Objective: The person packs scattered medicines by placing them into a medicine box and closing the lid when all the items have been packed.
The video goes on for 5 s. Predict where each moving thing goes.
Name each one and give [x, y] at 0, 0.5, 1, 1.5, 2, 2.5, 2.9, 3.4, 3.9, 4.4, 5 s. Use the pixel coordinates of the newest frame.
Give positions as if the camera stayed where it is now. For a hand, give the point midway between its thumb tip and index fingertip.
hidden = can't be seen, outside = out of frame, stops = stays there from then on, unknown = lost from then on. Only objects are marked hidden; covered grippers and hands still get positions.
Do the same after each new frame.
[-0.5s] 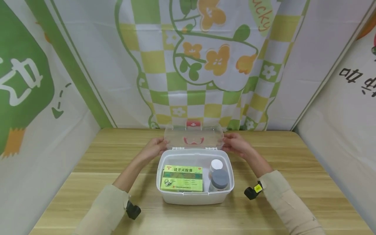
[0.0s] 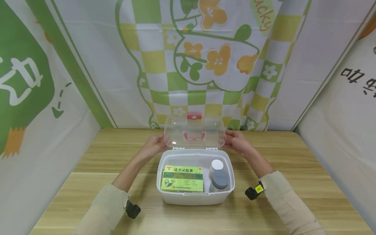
clear medicine box lid with red handle and latch: [194, 133] [195, 130] [195, 128] [195, 127] [195, 126] [196, 126] [196, 127] [196, 129] [197, 131] [197, 136] [197, 149]
left hand: [164, 137] [165, 135] [163, 134] [162, 133] [161, 132] [160, 133] [160, 133] [160, 135] [159, 136] [157, 140] [158, 146]
right hand: [216, 134] [217, 133] [218, 131] [219, 130] [220, 130] [220, 131] [221, 131] [221, 133] [222, 136] [225, 140] [225, 150]

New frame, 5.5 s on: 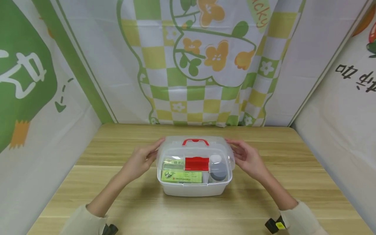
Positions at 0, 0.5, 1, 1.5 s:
clear medicine box lid with red handle and latch: [196, 153] [196, 160] stops
left hand: [158, 146] [157, 151] [157, 155] [159, 154]

